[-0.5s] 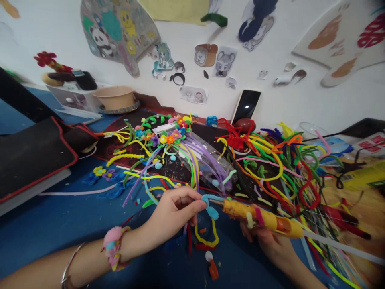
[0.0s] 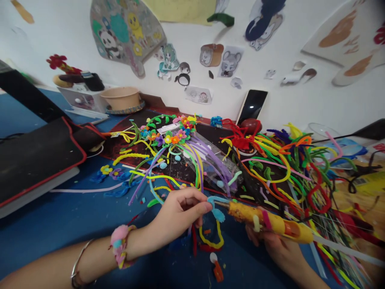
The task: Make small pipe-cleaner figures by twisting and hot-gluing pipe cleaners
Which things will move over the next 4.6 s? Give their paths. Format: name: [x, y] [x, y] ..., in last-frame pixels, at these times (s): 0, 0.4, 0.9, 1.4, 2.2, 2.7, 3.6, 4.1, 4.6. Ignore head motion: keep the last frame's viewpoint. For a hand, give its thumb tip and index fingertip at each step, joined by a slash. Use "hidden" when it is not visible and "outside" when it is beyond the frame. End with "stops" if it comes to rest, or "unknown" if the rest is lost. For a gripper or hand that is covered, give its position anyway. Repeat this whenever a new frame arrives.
yellow hot glue gun: [269, 222] [268, 222] [267, 222] [274, 223] [266, 224] [266, 225] [313, 252] stops
left hand: [214, 205]/[207, 208] [212, 203]/[206, 206] [210, 203]/[205, 206] [211, 202]/[205, 206] [211, 203]/[205, 207] [211, 203]/[205, 208] [212, 203]/[205, 209] [203, 199]/[203, 204] [214, 209]/[207, 208]

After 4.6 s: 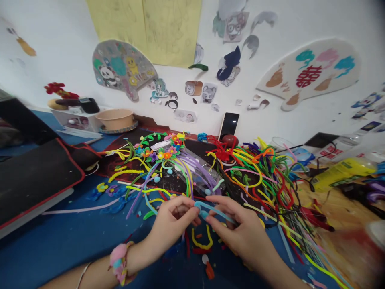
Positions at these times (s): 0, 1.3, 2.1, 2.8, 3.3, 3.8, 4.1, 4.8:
light blue pipe cleaner: [203, 209] [199, 207] [207, 223] [209, 234] stops
left hand: [201, 209]/[197, 210] [199, 208]/[199, 212] [198, 219]/[206, 220] [203, 234]/[211, 227] [205, 232]/[210, 228] [203, 235]/[211, 223] [207, 240]/[211, 224] [205, 235]/[212, 231]
right hand: [209, 217]/[205, 201] [207, 217]/[202, 212] [212, 225]/[206, 224] [234, 258]/[212, 237] [231, 255]/[211, 237] [228, 260]/[209, 236] [230, 258]/[210, 236] [224, 249]/[211, 236]

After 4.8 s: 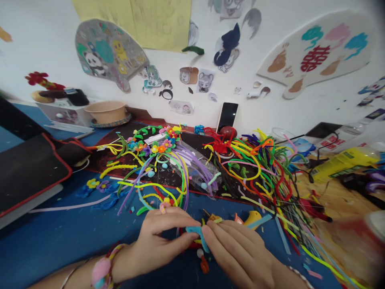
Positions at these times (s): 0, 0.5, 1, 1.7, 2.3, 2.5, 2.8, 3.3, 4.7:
light blue pipe cleaner: [199, 232] [204, 223] [205, 228] [205, 221] [202, 221] [198, 221] [202, 222] [198, 215] [204, 240]
left hand: [196, 233]/[203, 229] [196, 241]/[198, 210] [199, 234]/[204, 221] [197, 220]/[201, 218] [190, 217]/[188, 231] [186, 217]/[182, 236] [192, 218]/[189, 234] [186, 220]/[184, 232] [192, 236]/[200, 238]
right hand: [215, 249]/[203, 235] [209, 230]/[205, 225] [203, 231]/[208, 240] [202, 222]/[207, 234] [200, 223]/[199, 233] [199, 223]/[198, 233] [199, 224]/[199, 234] [196, 216]/[197, 228] [218, 251]/[204, 233]

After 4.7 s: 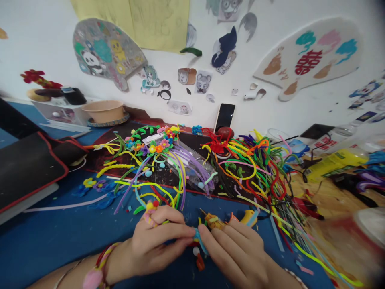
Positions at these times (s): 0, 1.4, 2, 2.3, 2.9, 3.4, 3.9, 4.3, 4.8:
light blue pipe cleaner: [199, 237] [203, 219] [210, 215] [203, 219] [198, 217] [194, 214] [192, 212] [193, 207] [195, 208]
left hand: [187, 233]/[195, 235] [189, 214]/[203, 211] [193, 215]/[198, 230] [193, 217]/[195, 219] [187, 214]/[185, 220] [189, 215]/[190, 220] [190, 213]/[191, 219] [190, 205]/[188, 221] [195, 213]/[191, 224]
right hand: [212, 246]/[199, 230] [204, 220]/[204, 228] [212, 217]/[208, 224] [204, 220]/[203, 230] [197, 221]/[196, 229] [195, 218]/[193, 223] [199, 215]/[196, 215] [199, 210]/[196, 209] [202, 208]/[200, 213]

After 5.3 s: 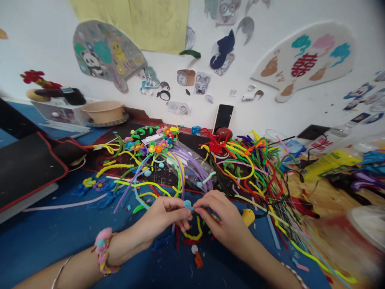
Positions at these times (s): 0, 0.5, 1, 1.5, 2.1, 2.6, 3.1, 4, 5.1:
light blue pipe cleaner: [189, 206] [189, 213] [191, 230] [192, 237] [192, 220] [191, 213] [195, 214] [195, 213] [196, 208]
left hand: [196, 212]/[192, 219] [187, 203]/[194, 207] [195, 224]/[195, 225] [196, 231]/[196, 230] [194, 214]/[191, 214] [191, 209]/[187, 205] [188, 215]/[193, 215] [191, 210]/[193, 214] [196, 210]/[195, 219]
right hand: [199, 208]/[194, 209] [200, 208]/[193, 211] [195, 222]/[197, 217] [197, 221]/[196, 219] [198, 214]/[192, 215] [199, 215]/[187, 208] [196, 206]/[197, 209] [195, 209]/[195, 217] [202, 209]/[200, 210]

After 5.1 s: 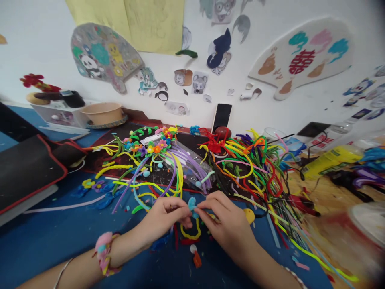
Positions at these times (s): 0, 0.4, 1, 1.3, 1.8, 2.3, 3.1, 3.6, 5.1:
light blue pipe cleaner: [193, 207] [189, 200] [190, 200] [189, 207] [189, 222] [189, 211] [186, 236] [187, 227] [190, 222]
left hand: [193, 209]/[192, 218] [189, 203]/[190, 210] [193, 213]/[197, 219] [183, 210]/[188, 217] [191, 219]/[191, 219] [190, 210]/[188, 207] [192, 225]/[191, 227] [195, 223]/[192, 226] [193, 216]/[197, 215]
right hand: [199, 209]/[197, 209] [195, 213]/[189, 213] [198, 216]/[194, 208] [200, 219]/[195, 213] [198, 219]/[194, 221] [192, 219]/[192, 213] [196, 225]/[192, 232] [193, 217]/[196, 215] [191, 207]/[198, 213]

